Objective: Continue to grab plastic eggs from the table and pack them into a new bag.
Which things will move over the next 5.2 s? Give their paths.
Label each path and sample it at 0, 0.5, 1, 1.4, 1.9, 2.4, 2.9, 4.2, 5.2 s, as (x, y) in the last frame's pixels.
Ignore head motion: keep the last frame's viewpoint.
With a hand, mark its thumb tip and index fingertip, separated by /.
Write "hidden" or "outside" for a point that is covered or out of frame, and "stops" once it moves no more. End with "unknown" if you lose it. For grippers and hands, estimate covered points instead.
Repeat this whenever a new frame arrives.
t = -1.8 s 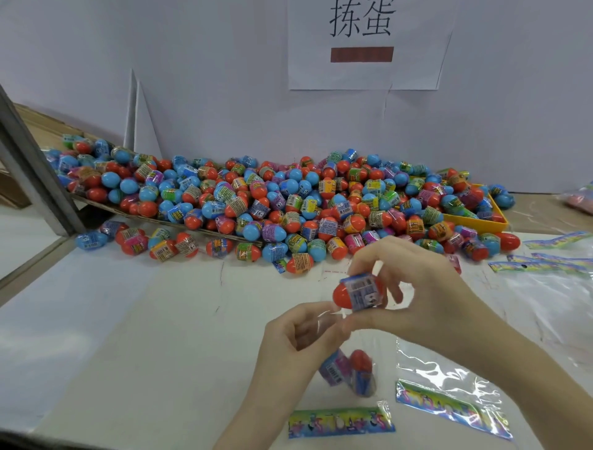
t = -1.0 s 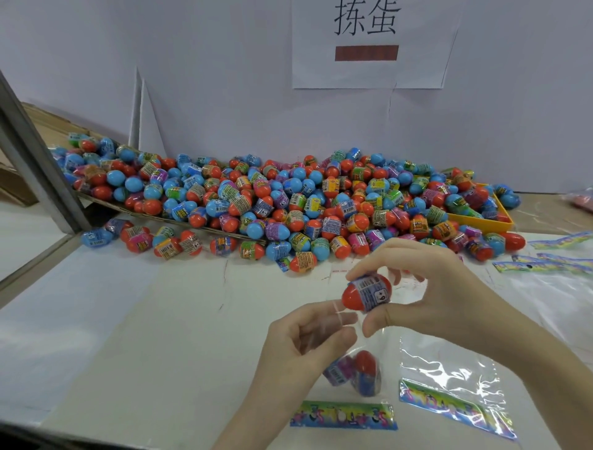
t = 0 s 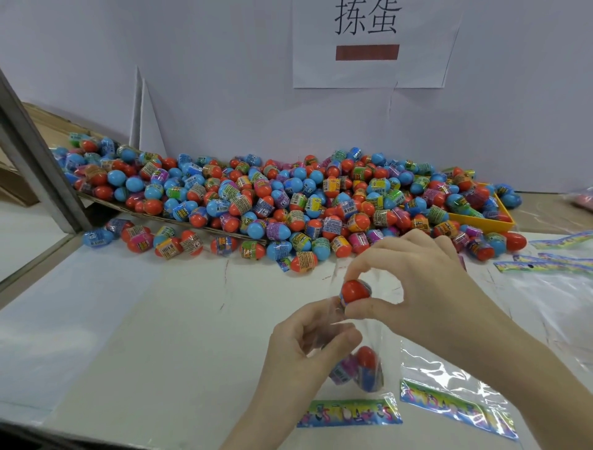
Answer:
clear bag of toy eggs: (352, 368) (352, 373) (346, 359) (344, 357) (342, 352) (343, 353) (341, 351) (341, 352) (331, 353)
red egg with blue label: (356, 293) (331, 329) (322, 324) (319, 321) (316, 317) (319, 319) (319, 318) (321, 324) (309, 324)
red egg with orange label: (402, 261) (399, 260) (397, 260) (385, 240) (377, 267) (361, 277) (380, 268) (387, 274) hidden
left hand: (363, 330)/(366, 306) (364, 335)/(356, 314) (345, 327)/(340, 298) (345, 322)/(337, 291) (342, 311)/(333, 289) (346, 313)/(337, 288) (345, 314)/(337, 289) (343, 315)/(335, 288) (331, 323)/(325, 298)
right hand: (330, 305)/(336, 282) (351, 272)/(335, 280) (386, 260)/(404, 253) (374, 259)/(379, 219) (364, 297)/(362, 242) (366, 287)/(347, 252) (369, 280)/(367, 251) (403, 282)/(364, 255) (477, 234)/(479, 239)

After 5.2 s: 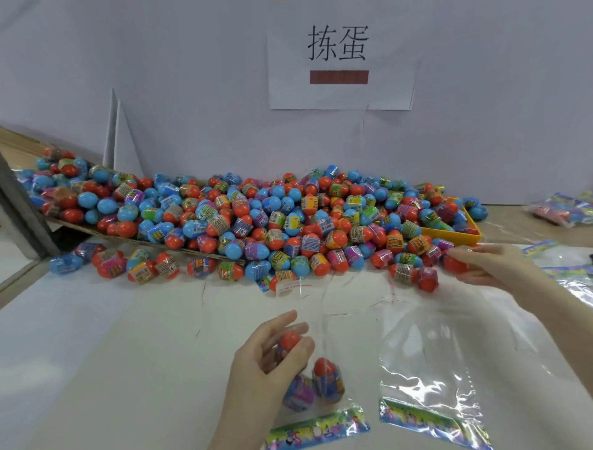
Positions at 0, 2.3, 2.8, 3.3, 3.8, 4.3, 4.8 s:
clear bag of toy eggs: (310, 376) (331, 380) (328, 395) (322, 389) (326, 385) (333, 399) (331, 399)
red egg with blue label: (288, 346) (314, 355) (314, 361) (303, 352) (317, 361) (320, 386) (321, 385)
red egg with pink label: (427, 278) (344, 352) (347, 357) (338, 356) (347, 355) (348, 375) (347, 378)
left hand: (310, 344)/(303, 318) (323, 341)/(323, 314) (350, 380)/(337, 347) (336, 368)/(324, 335) (316, 332)/(316, 318) (311, 332)/(318, 323) (308, 321)/(326, 323)
right hand: (448, 247)/(451, 252) (329, 343)/(328, 337) (339, 383)/(320, 346) (326, 369)/(306, 328) (327, 370)/(327, 347) (311, 315)/(311, 295) (310, 317)/(306, 313)

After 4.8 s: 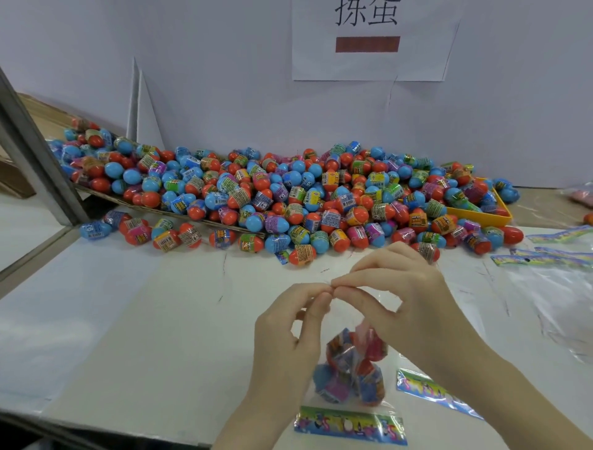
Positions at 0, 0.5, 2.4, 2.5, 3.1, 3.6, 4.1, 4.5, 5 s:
clear bag of toy eggs: (352, 364) (350, 365) hidden hidden (353, 353) (353, 352) (355, 348) (352, 348) (346, 348)
red egg with blue label: (342, 350) (337, 348) hidden hidden (338, 342) (339, 337) (340, 330) (341, 331) (331, 323)
red egg with pink label: (372, 341) (363, 339) hidden hidden (361, 323) (363, 320) (368, 321) (366, 320) (361, 322)
left hand: (331, 289)/(349, 291) (315, 296)/(331, 293) unknown
right hand: (333, 286)/(329, 282) (341, 279)/(343, 292) unknown

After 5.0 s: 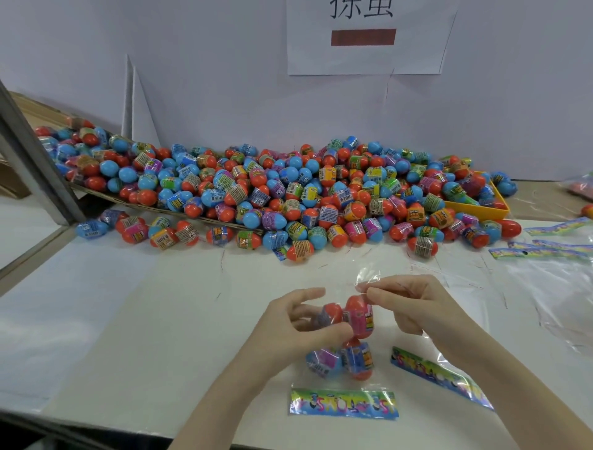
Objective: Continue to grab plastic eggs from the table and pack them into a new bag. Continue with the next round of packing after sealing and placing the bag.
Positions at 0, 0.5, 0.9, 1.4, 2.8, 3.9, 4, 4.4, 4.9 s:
clear bag of toy eggs: (344, 343) (339, 345) (344, 352) (337, 361) (325, 363) (325, 356) (326, 352) (418, 242) outside
red egg with blue label: (329, 318) (326, 324) (330, 330) (324, 337) (318, 331) (314, 322) (315, 318) (405, 224) hidden
red egg with pink label: (359, 316) (357, 318) (360, 322) (356, 330) (348, 323) (344, 319) (346, 316) (441, 235) hidden
left hand: (359, 330)/(335, 290) (314, 291)/(324, 290) (306, 307)/(314, 296) (297, 326)/(302, 314) (304, 332)/(302, 302) (300, 326)/(324, 321) (298, 322)/(320, 316) (269, 286)/(287, 275) (394, 283)/(385, 283)
right hand: (363, 291)/(353, 289) (372, 297)/(354, 294) (378, 311)/(361, 298) (372, 309)/(371, 316) (326, 349)/(332, 302) (350, 334)/(339, 327) (345, 325)/(332, 318) (424, 242)/(418, 258) (457, 189)/(392, 195)

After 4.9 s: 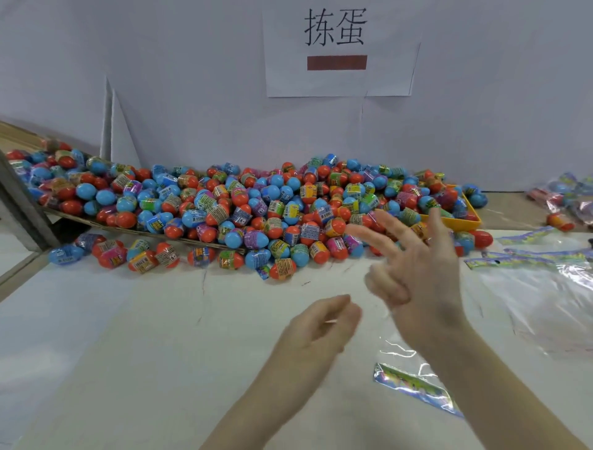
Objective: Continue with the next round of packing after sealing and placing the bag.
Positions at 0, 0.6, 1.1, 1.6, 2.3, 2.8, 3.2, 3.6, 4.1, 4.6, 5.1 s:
clear bag with colorful header: (410, 364) (410, 364) (410, 364) (410, 364) (410, 364) (407, 385) (364, 350) (338, 358) (359, 356) (334, 326) (327, 327)
left hand: (372, 301)/(364, 300) (339, 311)/(349, 325) (300, 293)/(300, 293) (297, 305)/(304, 309) (406, 394)/(405, 381) (361, 376)/(373, 420) (330, 299)/(358, 353) (333, 304)/(344, 303) (369, 282)/(351, 251) (354, 300)/(342, 296) (341, 316)/(339, 308)
right hand: (426, 207)/(367, 213) (378, 243)/(374, 226) (489, 231)/(481, 210) (377, 257)/(393, 244) (462, 292)/(458, 269) (388, 365)/(390, 336) (370, 342)/(356, 347) (343, 363)/(330, 343) (374, 285)/(351, 264) (371, 304)/(344, 283) (323, 317)/(338, 309)

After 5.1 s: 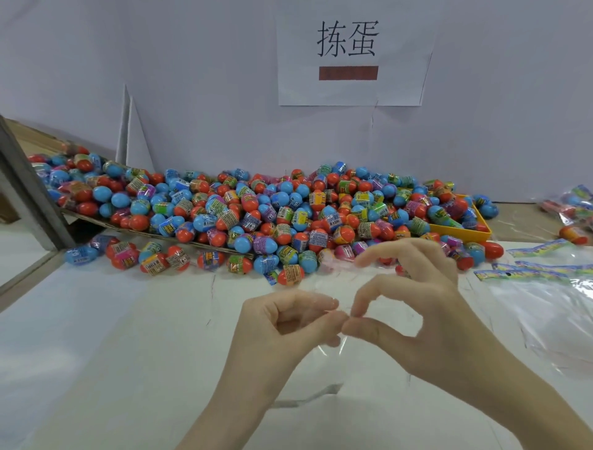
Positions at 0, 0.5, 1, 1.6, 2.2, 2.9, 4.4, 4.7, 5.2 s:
clear bag with colorful header: (341, 334) (318, 363) (330, 340) (354, 335) (332, 341) (334, 346) (315, 334) (330, 337) (333, 314)
red egg with green label: (413, 270) (413, 269) (414, 268) (371, 264) (344, 301) (331, 357) (290, 354) (301, 360) (302, 346)
red egg with yellow-orange label: (344, 235) (344, 235) (344, 235) (344, 235) (344, 235) (344, 235) (344, 235) (345, 236) (380, 226)
left hand: (350, 324)/(347, 316) (340, 354)/(331, 354) (331, 331)/(321, 315) (357, 328)/(352, 295) (369, 339)/(364, 295) (373, 328)/(365, 305) (328, 380)/(310, 342) (339, 385)/(318, 334) (350, 369)/(322, 311)
right hand: (332, 325)/(346, 317) (350, 288)/(357, 260) (401, 266)/(401, 246) (342, 282)/(360, 248) (333, 321)/(341, 279) (337, 370)/(314, 320) (349, 232)/(360, 225) (337, 238)/(349, 225) (383, 241)/(373, 221)

